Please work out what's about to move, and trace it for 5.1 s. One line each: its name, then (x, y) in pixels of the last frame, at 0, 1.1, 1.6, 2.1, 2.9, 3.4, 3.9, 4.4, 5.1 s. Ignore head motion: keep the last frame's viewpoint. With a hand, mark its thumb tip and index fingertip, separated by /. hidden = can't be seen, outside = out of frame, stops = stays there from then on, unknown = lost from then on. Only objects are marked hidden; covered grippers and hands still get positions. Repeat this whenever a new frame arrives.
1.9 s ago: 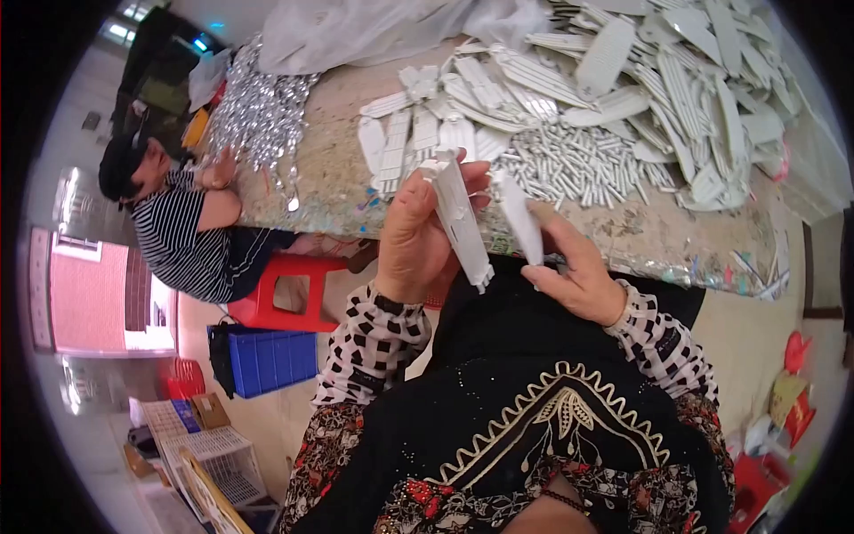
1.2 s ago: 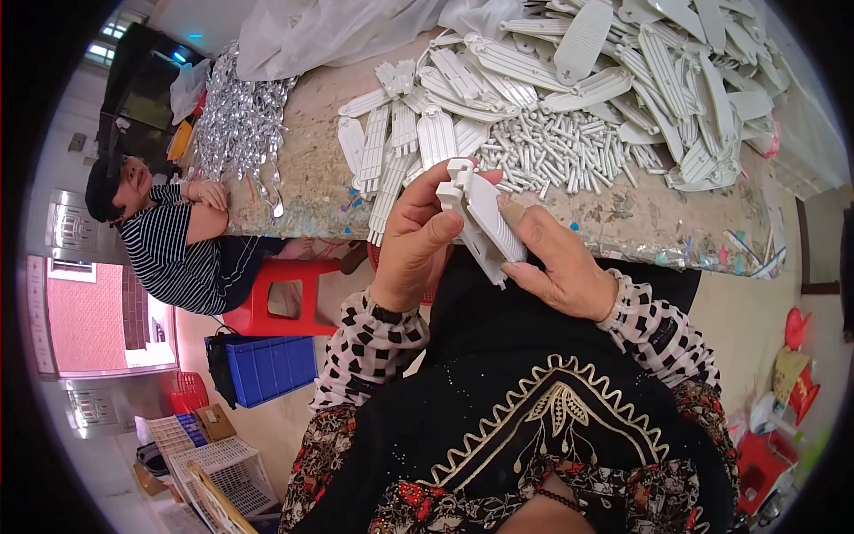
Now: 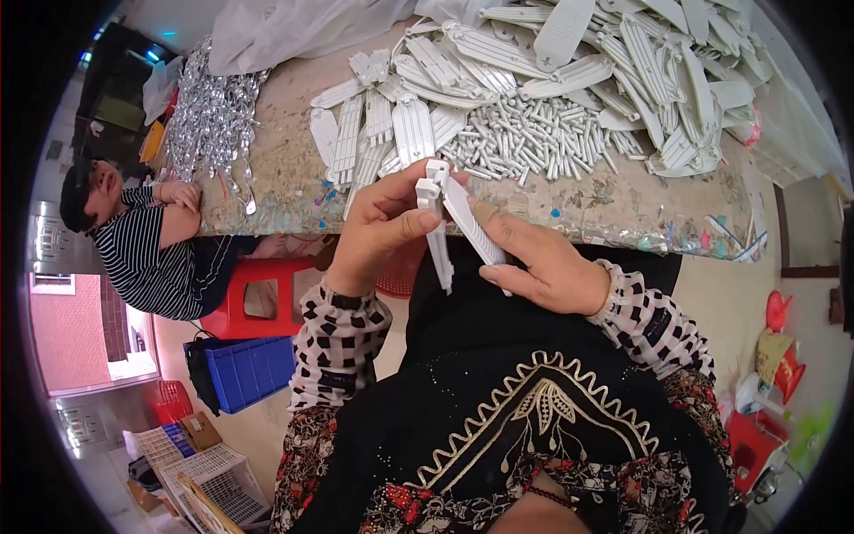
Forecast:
white pronged plastic base piece: (436, 238) (450, 221) (459, 208) (492, 239) (524, 239) (518, 222) (515, 208) (526, 207) (527, 209)
white curved ribbed plastic cover: (470, 222) (463, 206) (474, 214) (498, 247) (529, 255) (528, 233) (521, 220) (526, 218) (530, 218)
left hand: (436, 217)/(449, 165) (441, 187)/(449, 148) (484, 221)/(488, 175) (506, 269)/(500, 249) (528, 279)/(524, 245) (521, 256)/(514, 241) (512, 241)/(503, 218) (504, 235)/(497, 217) (504, 236)/(500, 219)
right hand: (491, 275)/(473, 205) (471, 260)/(469, 188) (514, 225)/(519, 162) (519, 250)/(514, 222) (559, 242)/(561, 226) (595, 183)/(601, 171) (588, 185)/(590, 178) (564, 217)/(558, 197) (512, 142)/(527, 152)

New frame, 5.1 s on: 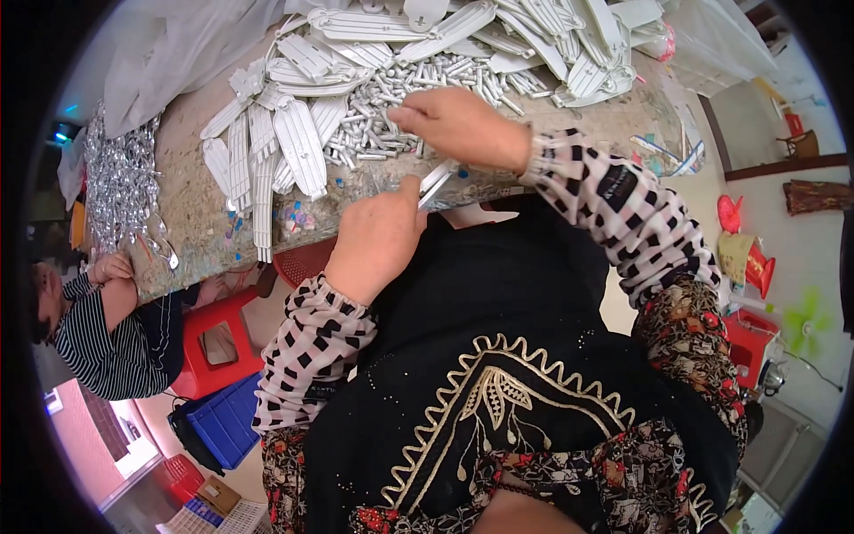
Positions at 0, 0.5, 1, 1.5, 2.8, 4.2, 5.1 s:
white pronged plastic base piece: (432, 179) (426, 183) (445, 165) (536, 159) (677, 130) hidden hidden
white curved ribbed plastic cover: (438, 187) (432, 190) (438, 135) (538, 145) (667, 130) hidden hidden
white curved ribbed plastic cover: hidden hidden hidden (373, 30) (373, 30) (373, 30) (320, 78)
left hand: (415, 213)/(406, 198) (417, 214)/(406, 195) (448, 122)/(444, 109) (541, 122)/(541, 119) (538, 155)/(562, 183) (497, 153)/(525, 168) (433, 185)/(447, 179)
right hand: (396, 114)/(418, 119) (384, 129)/(404, 134) (474, 185)/(456, 174) (551, 205)/(545, 199) (679, 151)/(685, 156) outside (347, 69)/(351, 60)

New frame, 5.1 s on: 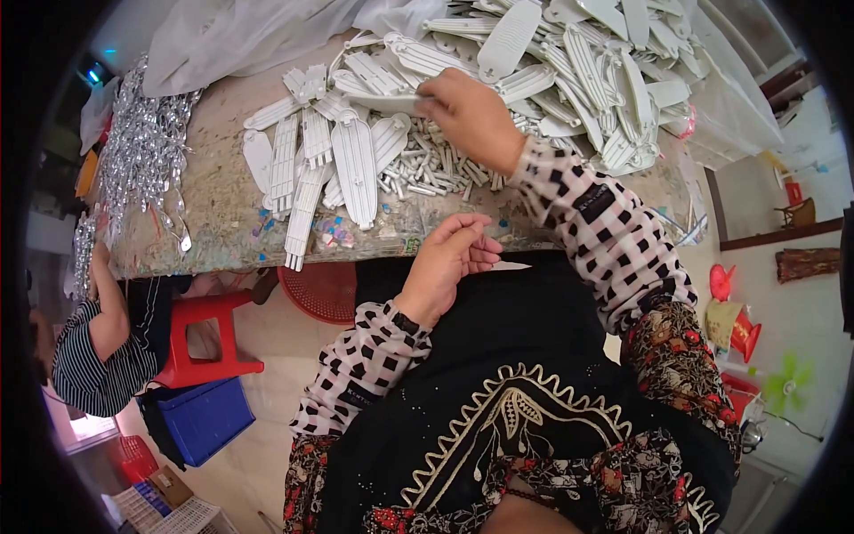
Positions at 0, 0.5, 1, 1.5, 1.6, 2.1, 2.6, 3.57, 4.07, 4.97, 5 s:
white curved ribbed plastic cover: (390, 103) (468, 166) (474, 212) (520, 204) (523, 205) (522, 200) (517, 199) (516, 201) (516, 204) (532, 189) (533, 189)
bunch of white curved plastic covers: (355, 171) (355, 171) (355, 171) (355, 171) (355, 171) (381, 162) (384, 157) (471, 12) (454, 63) stops
white pronged plastic base piece: hidden hidden hidden hidden hidden hidden hidden hidden (370, 75) (374, 104) (389, 117)
left hand: (476, 226)/(488, 222) (421, 184)/(443, 173) (445, 194)/(464, 198) (389, 208)/(381, 195) (368, 218)/(348, 203) (367, 203)/(343, 168) (380, 202)/(351, 162) (445, 39)/(423, 10) (372, 83)/(357, 80) (348, 129)/(336, 98) (359, 142)/(349, 107)
right hand: (423, 102)/(427, 95) (535, 174)/(534, 168) (517, 241)/(508, 216) (529, 237)/(538, 193) (530, 236)/(541, 195) (526, 226)/(542, 191) (524, 227)/(541, 194) (520, 229)/(537, 196) (522, 230)/(539, 195) (544, 219)/(547, 190) (553, 213)/(545, 189)

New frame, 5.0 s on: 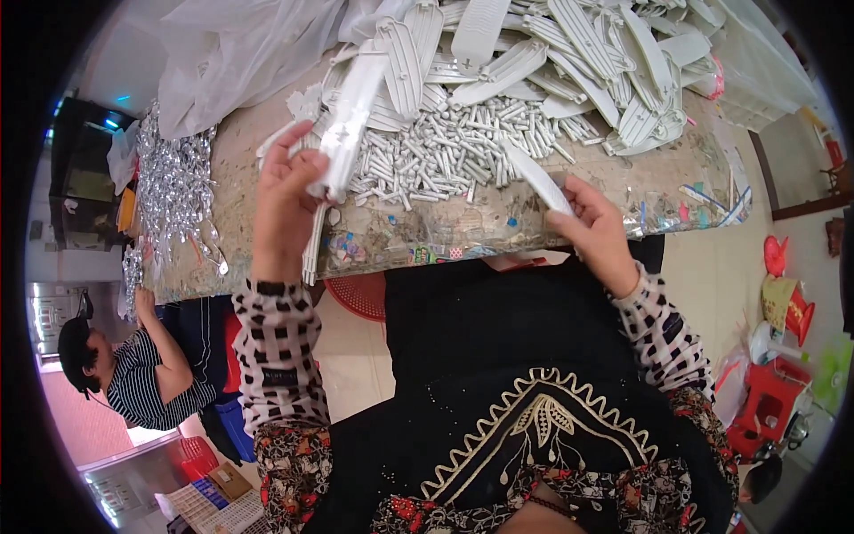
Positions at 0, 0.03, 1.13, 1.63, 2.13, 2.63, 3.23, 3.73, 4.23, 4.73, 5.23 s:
white curved ribbed plastic cover: (539, 180) (539, 181) (544, 221) (493, 231) (492, 237) (490, 236) (480, 227) (501, 295) (489, 262) (474, 245) (482, 246)
white pronged plastic base piece: (347, 124) (363, 135) (408, 198) (466, 252) (464, 252) (470, 262) (454, 207) (500, 280) (477, 251) (465, 236) (479, 238)
small white plastic pin: hidden hidden hidden hidden hidden hidden hidden (524, 171) (524, 171) (512, 192) hidden
left hand: (323, 157)/(311, 126) (335, 168)/(324, 133) (302, 174)/(373, 111) (434, 219)/(450, 151) (445, 229)/(444, 160) (449, 219)/(459, 163) (481, 223)/(456, 146) (508, 310)/(512, 232) (483, 287)/(478, 266) (468, 266)/(460, 227) (466, 264)/(468, 225)
right hand: (552, 216)/(555, 181) (558, 209)/(551, 180) (583, 229)/(518, 198) (514, 301)/(506, 217) (511, 303)/(501, 222) (514, 303)/(504, 244) (509, 276)/(513, 206) (530, 293)/(525, 265) (536, 205)/(534, 187) (533, 200)/(534, 190) (514, 237)/(504, 223)

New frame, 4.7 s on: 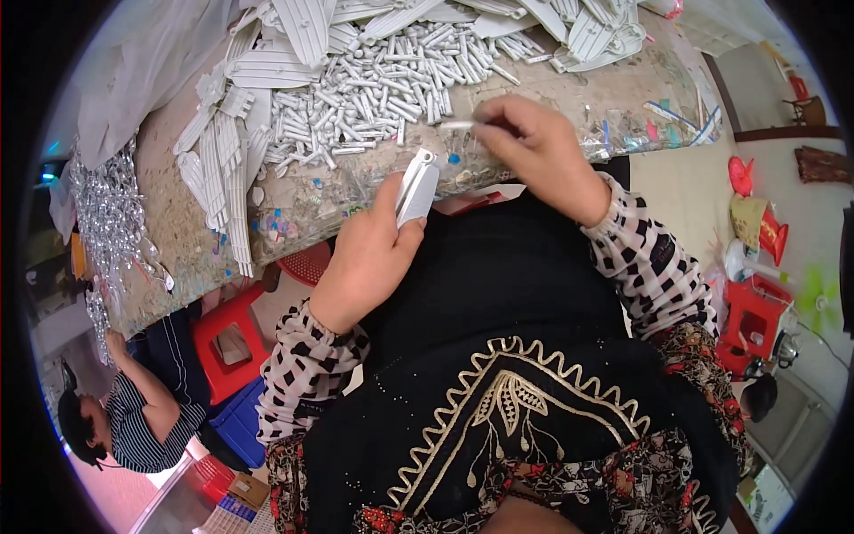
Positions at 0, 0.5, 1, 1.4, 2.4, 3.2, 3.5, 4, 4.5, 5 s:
white curved ribbed plastic cover: (420, 194) (430, 193) (435, 185) (430, 192) (556, 133) (774, 77) (726, 67) (690, 101) (644, 99) hidden
white pronged plastic base piece: (408, 186) (425, 185) (428, 176) (425, 183) (555, 169) (775, 88) (730, 75) (702, 101) (649, 138) hidden
left hand: (418, 219)/(401, 176) (415, 217)/(410, 172) (413, 219)/(408, 173) (413, 221)/(412, 173) (565, 115)/(543, 84) (529, 146)/(542, 163) (527, 148)/(540, 165) (534, 148)/(547, 165) (534, 151)/(549, 166) (527, 156)/(542, 167)
right hand: (482, 132)/(482, 121) (466, 178)/(451, 162) (409, 122)/(427, 116) (391, 119)/(405, 120) (576, 204)/(555, 193) (761, 120)/(755, 119) (725, 114)/(730, 112) (703, 125)/(712, 120) (680, 164)/(639, 156) unknown

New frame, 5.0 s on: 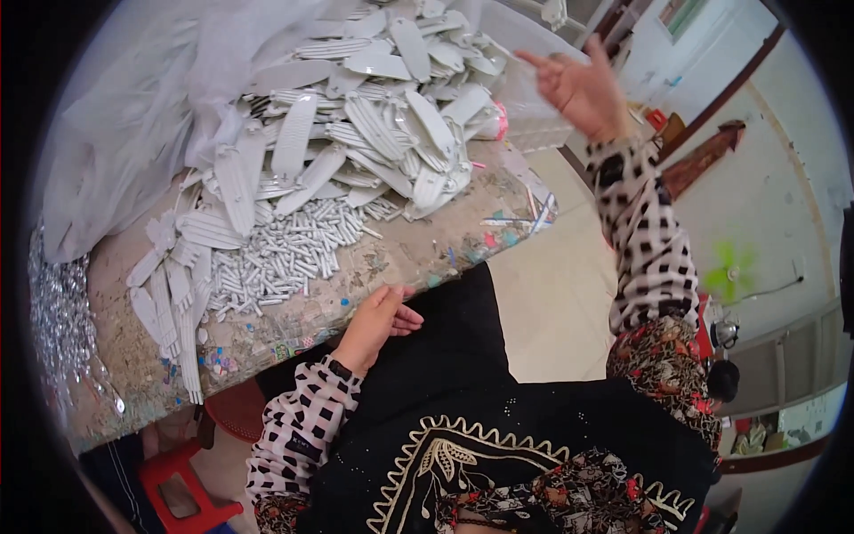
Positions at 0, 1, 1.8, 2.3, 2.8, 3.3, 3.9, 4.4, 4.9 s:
white pronged plastic base piece: (188, 358) (190, 346) (267, 337) (290, 361) (238, 404) (228, 412) (248, 372) (259, 334) (288, 343)
white curved ribbed plastic cover: hidden (200, 325) (200, 325) (200, 325) (189, 331) (184, 316) (248, 299) (295, 256) (287, 312)
left hand: (397, 287)/(412, 294) (201, 365)/(186, 364) (244, 364)/(261, 358) (252, 340)/(275, 321) (199, 383)/(208, 355) (188, 392)/(194, 369) (231, 345)/(228, 321) (195, 312)/(249, 270) (249, 324)/(244, 279)
right hand: (581, 40)/(538, 42) (401, 349)/(383, 331) (290, 346)/(278, 330) (296, 343)/(297, 358) (233, 322)/(224, 313) (201, 301)/(204, 297) (276, 332)/(251, 257) (321, 321)/(300, 247) (340, 362)/(304, 307)

